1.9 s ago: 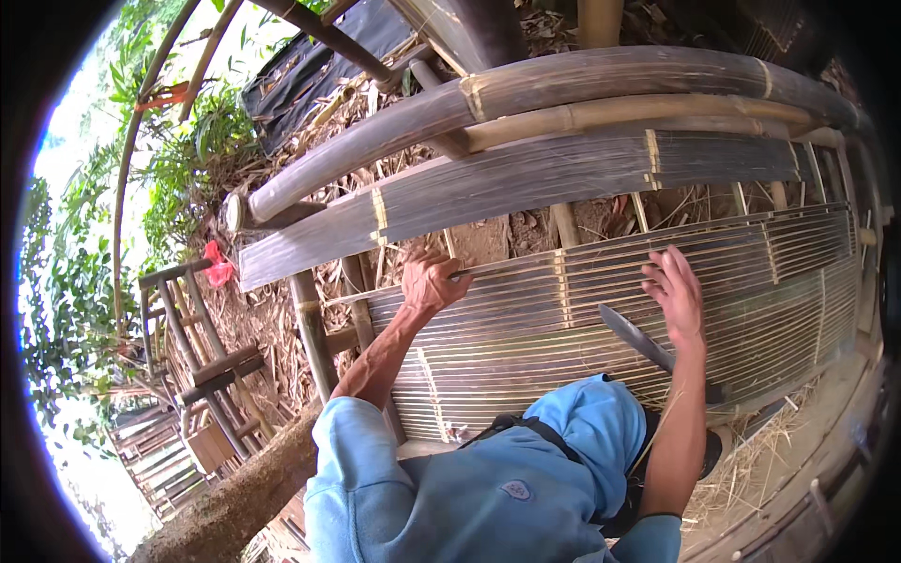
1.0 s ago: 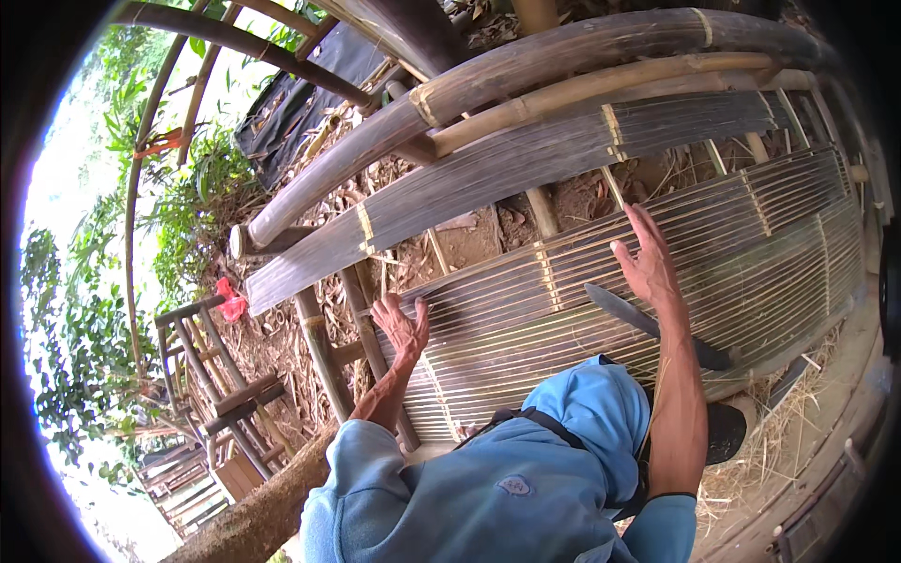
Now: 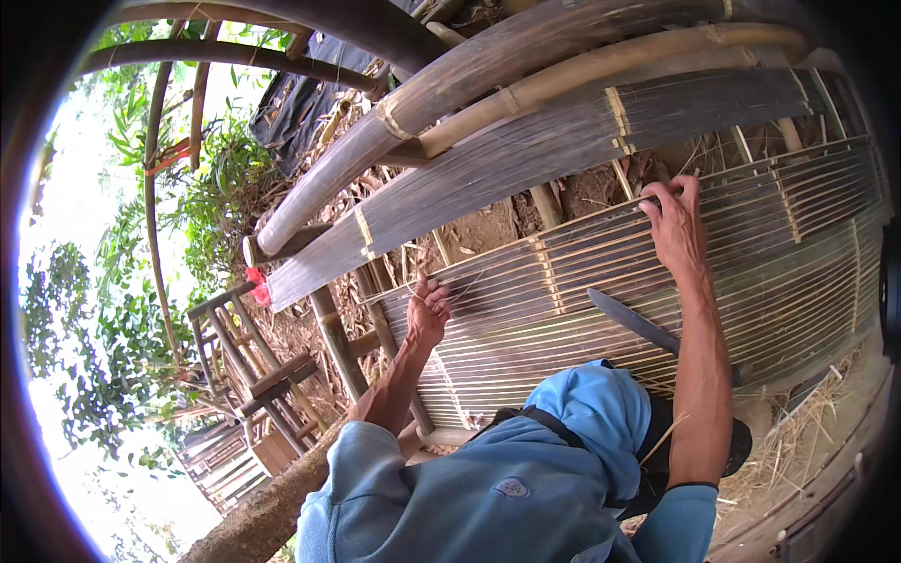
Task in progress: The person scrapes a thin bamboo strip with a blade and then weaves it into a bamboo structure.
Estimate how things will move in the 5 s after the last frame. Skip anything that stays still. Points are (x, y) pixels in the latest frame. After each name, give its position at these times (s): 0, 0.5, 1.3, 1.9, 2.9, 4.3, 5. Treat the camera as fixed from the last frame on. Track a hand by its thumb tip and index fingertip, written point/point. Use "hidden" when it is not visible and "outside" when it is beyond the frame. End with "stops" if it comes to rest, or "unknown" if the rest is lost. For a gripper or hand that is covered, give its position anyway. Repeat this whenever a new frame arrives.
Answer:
long thin bamboo strip: (539, 235) (540, 235) (541, 244) (546, 245) (546, 232) (543, 226) (556, 218)
left hand: (418, 274)/(435, 284) (454, 282)/(468, 295) (426, 264)/(415, 275) (433, 250)/(428, 274) (460, 257)/(448, 258) (404, 291)/(404, 297) (394, 300)/(394, 303)
right hand: (648, 205)/(652, 196) (646, 203)/(651, 199) (652, 209)/(664, 202) (665, 217)/(705, 214) (667, 229)/(680, 186) (654, 209)/(663, 180) (702, 374)/(724, 322)

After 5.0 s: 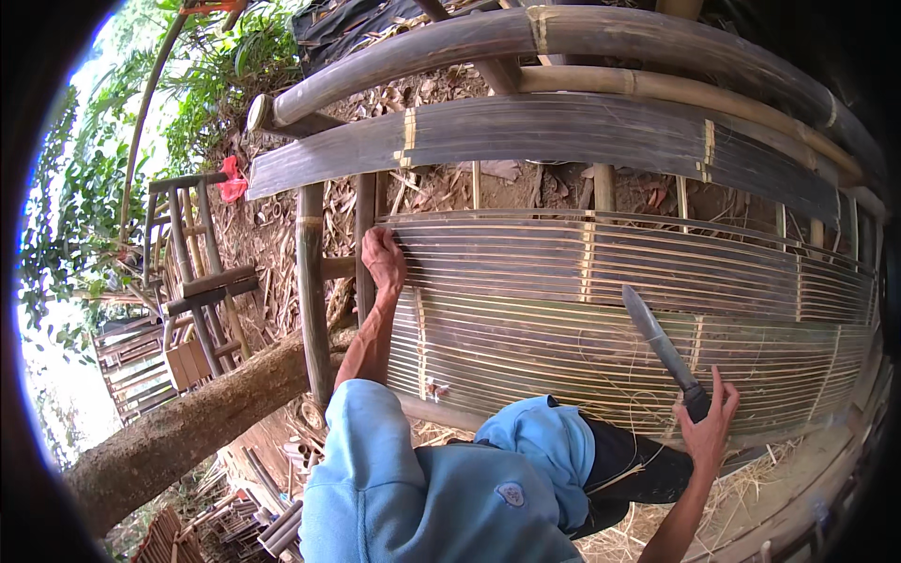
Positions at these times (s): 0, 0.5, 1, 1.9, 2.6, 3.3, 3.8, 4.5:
black-handled machete: (669, 355) (675, 349) (675, 336) (738, 410) (735, 519) (668, 513) (643, 487) (642, 507)
long thin bamboo strip: (588, 214) (591, 211) (593, 210) (727, 240) hidden (768, 467) (730, 458) (710, 465)
left hand: (388, 231)/(386, 235) (386, 222)/(389, 219) (475, 204)/(467, 193) (554, 226)/(532, 227) unknown
right hand: (683, 409)/(719, 367) (684, 409)/(715, 374) (673, 401)/(695, 383) (700, 450)/(715, 449) (692, 518)/(689, 516) (646, 513)/(640, 511) (629, 483)/(621, 484) (628, 499)/(621, 500)

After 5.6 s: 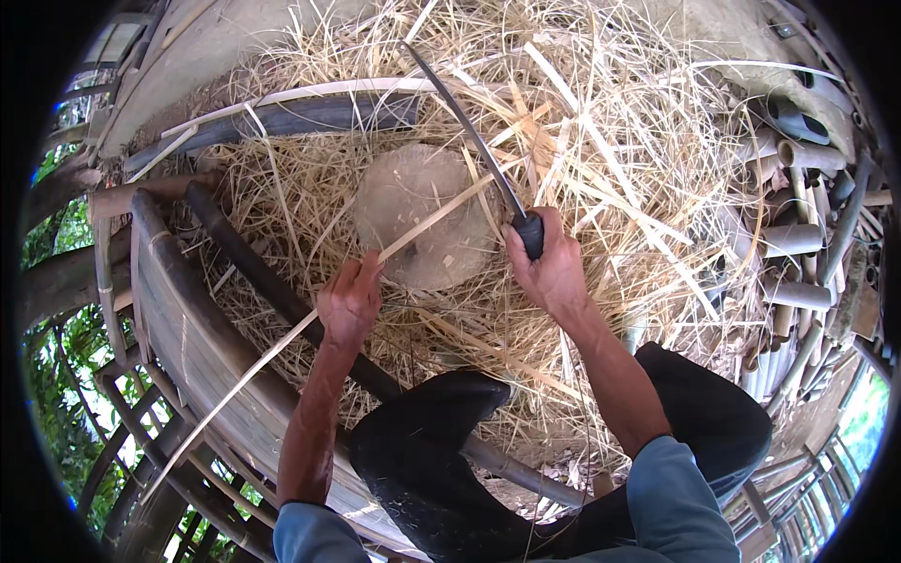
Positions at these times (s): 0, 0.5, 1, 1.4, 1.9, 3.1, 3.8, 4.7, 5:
black-handled machete: (483, 148) (482, 182) (341, 240) (514, 238) (409, 276) (284, 483) stops
long thin bamboo strip: (338, 293) (337, 295) (276, 410) (256, 416) (132, 483) outside outside (285, 529) (290, 492)
left hand: (375, 269)/(373, 255) (376, 270)/(375, 253) (376, 356)/(362, 335) (254, 482)/(260, 469) outside/(133, 543) outside outside outside/(363, 560) (423, 562)/(421, 562)
right hand: (510, 234)/(531, 216) (505, 244)/(527, 229) (472, 275)/(481, 234) (652, 365)/(686, 335) (565, 410)/(591, 368) (316, 507)/(293, 473) outside (163, 516)/(135, 499) (248, 489)/(249, 466)

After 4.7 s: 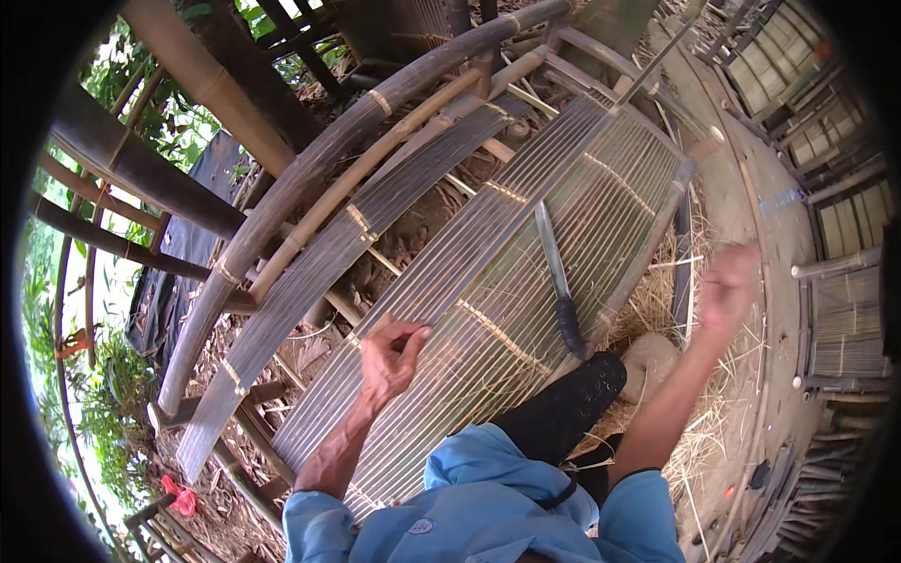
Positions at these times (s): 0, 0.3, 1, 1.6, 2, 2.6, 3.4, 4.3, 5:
long thin bamboo strip: (496, 246) (498, 245) (478, 246) (462, 236) (468, 233) (358, 295) (328, 346) (333, 341) (351, 333)
left hand: (421, 335)/(417, 332) (389, 395)/(385, 392) (387, 402)/(385, 398) (362, 391)/(356, 382) (362, 390)/(356, 382) (353, 317)/(353, 309) (292, 411)/(259, 414) (297, 413)/(275, 412) (268, 434)/(264, 424)
right hand: (704, 254)/(717, 231) (563, 234)/(562, 232) (481, 233)/(480, 240) (472, 213)/(471, 225) (476, 211)/(475, 225) (620, 275)/(624, 267) (382, 298)/(377, 278) (379, 280)/(392, 268) (404, 278)/(408, 256)

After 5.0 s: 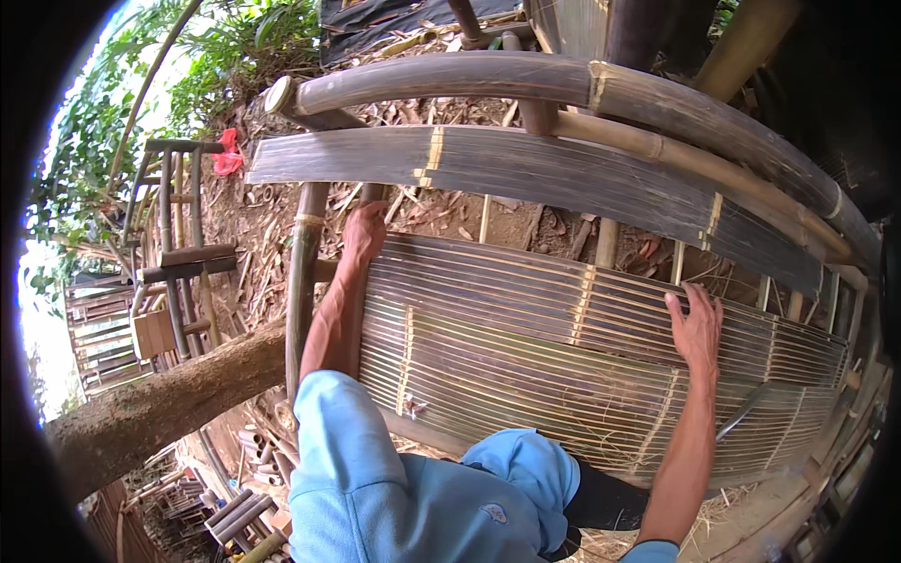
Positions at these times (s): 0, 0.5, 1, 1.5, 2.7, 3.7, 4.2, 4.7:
black-handled machete: (728, 426) (728, 426) (728, 426) (728, 426) (716, 488) outside outside outside
long thin bamboo strip: (586, 267) (577, 266) (576, 264) (576, 264) (705, 281) (828, 330) hidden hidden
left hand: (380, 218)/(386, 204) (367, 251)/(373, 240) (410, 177)/(405, 162) (406, 215)/(404, 217) (713, 295)/(714, 282) (818, 367)/(814, 338) unknown
right hand: (671, 296)/(688, 281) (659, 308)/(678, 279) (656, 308)/(677, 277) (650, 308)/(676, 275) (657, 510)/(670, 514) outside outside outside

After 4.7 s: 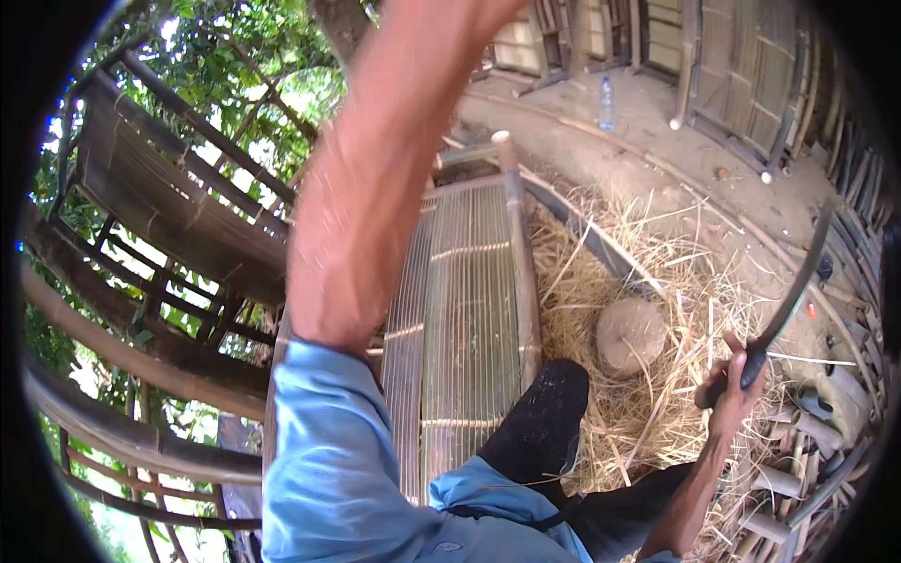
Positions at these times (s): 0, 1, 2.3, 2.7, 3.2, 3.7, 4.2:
black-handled machete: (783, 312) (760, 341) (684, 363) (717, 285) (741, 396) (716, 399) (733, 334)
long thin bamboo strip: (495, 118) (507, 168) (443, 205) (576, 189) (637, 296) hidden hidden
right hand: (738, 352)/(745, 342) (738, 359)/(734, 357) (661, 396)/(672, 394) (684, 404)/(714, 370) (639, 543)/(725, 488) (634, 537)/(713, 490) (666, 500)/(724, 475)

